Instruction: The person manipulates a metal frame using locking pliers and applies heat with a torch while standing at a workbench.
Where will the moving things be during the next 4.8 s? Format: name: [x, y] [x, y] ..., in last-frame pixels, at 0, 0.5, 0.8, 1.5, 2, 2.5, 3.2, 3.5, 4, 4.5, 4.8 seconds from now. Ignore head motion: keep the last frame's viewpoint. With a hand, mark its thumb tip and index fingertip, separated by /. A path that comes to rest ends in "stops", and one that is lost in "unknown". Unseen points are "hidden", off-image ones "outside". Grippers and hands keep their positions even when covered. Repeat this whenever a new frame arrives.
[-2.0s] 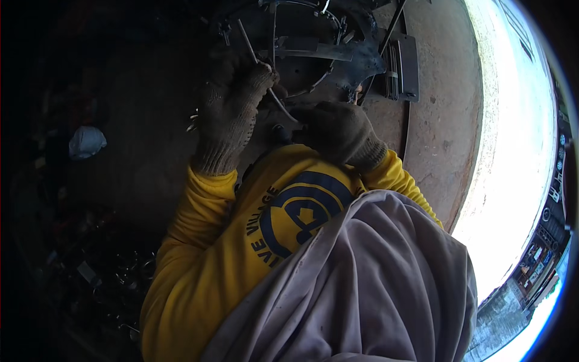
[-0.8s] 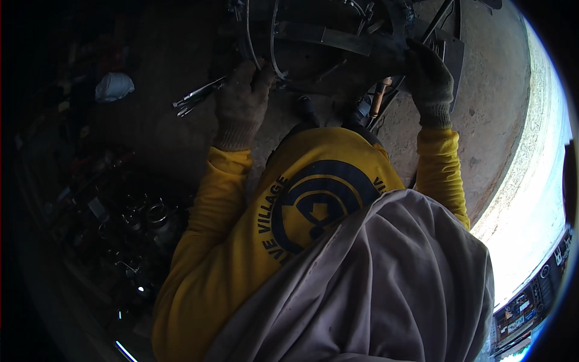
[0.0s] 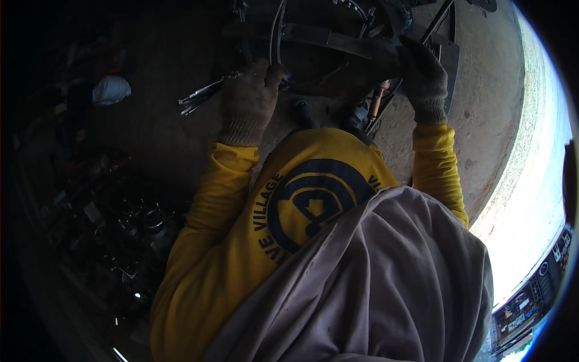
left hand: [274, 77]/[274, 71] [286, 72]/[274, 65] [292, 77]/[276, 64] [286, 81]/[283, 74] [284, 80]/[281, 74] [285, 81]/[283, 74] [282, 82]/[284, 72] [282, 81]/[282, 71] [280, 84]/[284, 69] [287, 86]/[288, 75] [281, 81]/[282, 74]
right hand: [399, 51]/[401, 37] [290, 34]/[278, 14] [285, 36]/[278, 22] [290, 34]/[265, 18] [287, 34]/[281, 19] [289, 40]/[279, 18] [303, 13]/outside [299, 32]/[299, 9] [285, 20]/[292, 9] [399, 8]/outside [397, 32]/[393, 21]

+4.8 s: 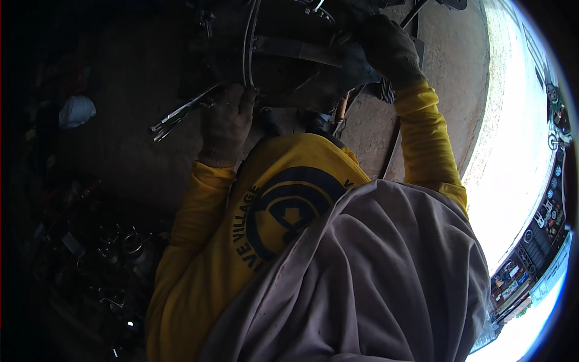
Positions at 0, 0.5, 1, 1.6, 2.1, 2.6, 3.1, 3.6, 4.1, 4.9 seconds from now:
curved metal rod: [245, 54] [250, 57] [253, 52] [265, 47] [260, 46] [248, 47] stops
right hand: [364, 37]/[361, 26] [354, 38]/[354, 27] [360, 37]/[369, 23] [287, 88]/[282, 71] [296, 90]/[289, 72] [310, 91]/[306, 76] [312, 90]/[314, 74] [309, 91]/[307, 79] [307, 91]/[305, 80] [310, 95]/[311, 80]

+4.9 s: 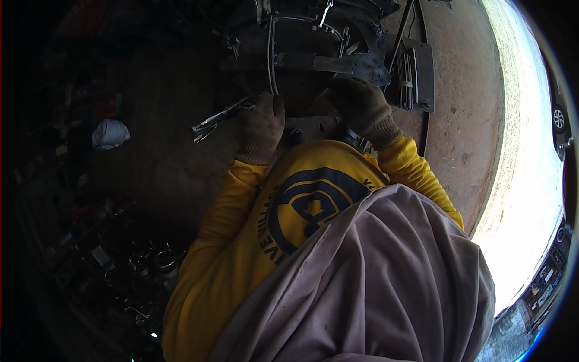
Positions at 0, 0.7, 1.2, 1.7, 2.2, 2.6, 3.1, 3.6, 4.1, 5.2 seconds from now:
curved metal rod: [270, 66] [270, 66] [267, 66] [277, 72] [321, 58] [369, 61] [398, 57] [391, 57] stops
left hand: [273, 110]/[275, 99] [277, 105]/[275, 102] [277, 106]/[274, 99] [276, 118]/[274, 115] [293, 115]/[296, 108] [363, 118]/[363, 94] [387, 110]/[381, 105] [372, 109]/[375, 99] [373, 104]/[368, 99] [372, 106]/[371, 97]
right hand: [329, 102]/[328, 88] [333, 103]/[328, 90] [334, 106]/[326, 91] [338, 95]/[338, 81] [383, 57]/[360, 50] [354, 106]/[357, 84] [395, 74]/[389, 59] [380, 48]/[374, 46] [377, 40]/[374, 38] [384, 51]/[384, 49]

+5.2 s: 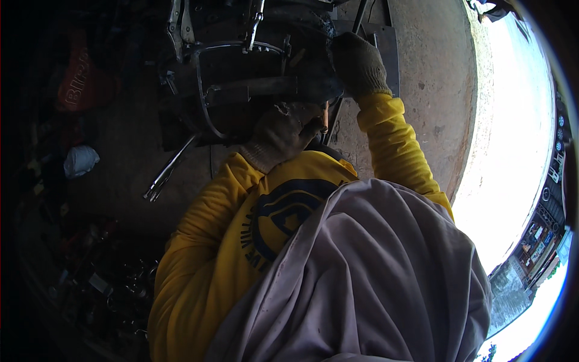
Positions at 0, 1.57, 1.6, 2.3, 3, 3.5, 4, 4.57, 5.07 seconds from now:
curved metal rod: [344, 59] hidden hidden hidden hidden hidden hidden hidden [353, 45]
right hand: [337, 49]/[338, 46] [324, 34]/[333, 36] [324, 34]/[333, 36] [326, 37]/[334, 38] [326, 38]/[335, 37] [328, 39]/[339, 41] [339, 39]/[342, 40] [331, 43]/[335, 41] [351, 30]/[343, 29]

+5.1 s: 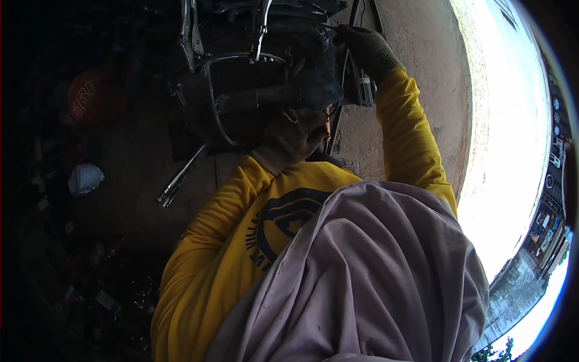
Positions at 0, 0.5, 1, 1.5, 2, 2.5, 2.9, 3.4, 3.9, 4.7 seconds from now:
curved metal rod: [347, 52] [359, 58] [292, 93] [190, 137] [199, 124] [297, 132] [349, 55] [336, 59] [330, 59] [322, 57]
left hand: [327, 130]/[326, 120] [340, 129]/[336, 113] [310, 121]/[315, 106] [206, 143]/[209, 134] [214, 130]/[210, 122] [265, 145]/[269, 124] [316, 121]/[323, 100] [316, 138]/[319, 124] [316, 137]/[316, 128] [314, 139]/[313, 128]
right hand: [344, 39]/[337, 38] [368, 84]/[363, 73] [310, 157]/[305, 131] [313, 139]/[309, 115] [323, 137]/[319, 119] [316, 135]/[310, 110] [363, 87]/[358, 81] [339, 75]/[342, 73] [327, 70]/[326, 63] [322, 78]/[322, 66]

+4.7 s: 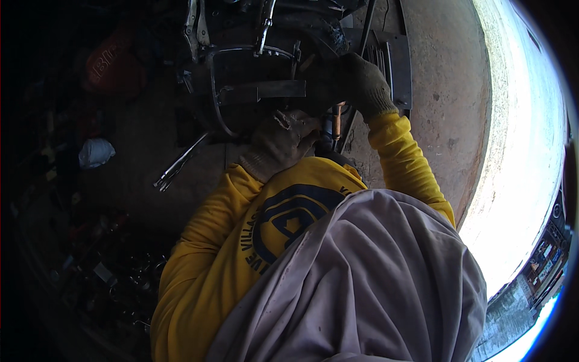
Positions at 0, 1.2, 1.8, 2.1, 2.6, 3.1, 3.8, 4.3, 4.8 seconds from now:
curved metal rod: [337, 54] [414, 124] [448, 73] [467, 43] [445, 9] outside outside outside outside
left hand: [318, 137]/[319, 126] [316, 120]/[311, 117] [304, 118]/[300, 117] [336, 122]/[326, 120] [423, 130]/[419, 124] [450, 69]/[445, 61] [447, 31]/[442, 22] outside outside
right hand: [335, 75]/[336, 64] [410, 158]/[400, 157] [455, 111]/[445, 111] [478, 79]/[468, 81] [462, 20]/[455, 12] outside outside outside outside

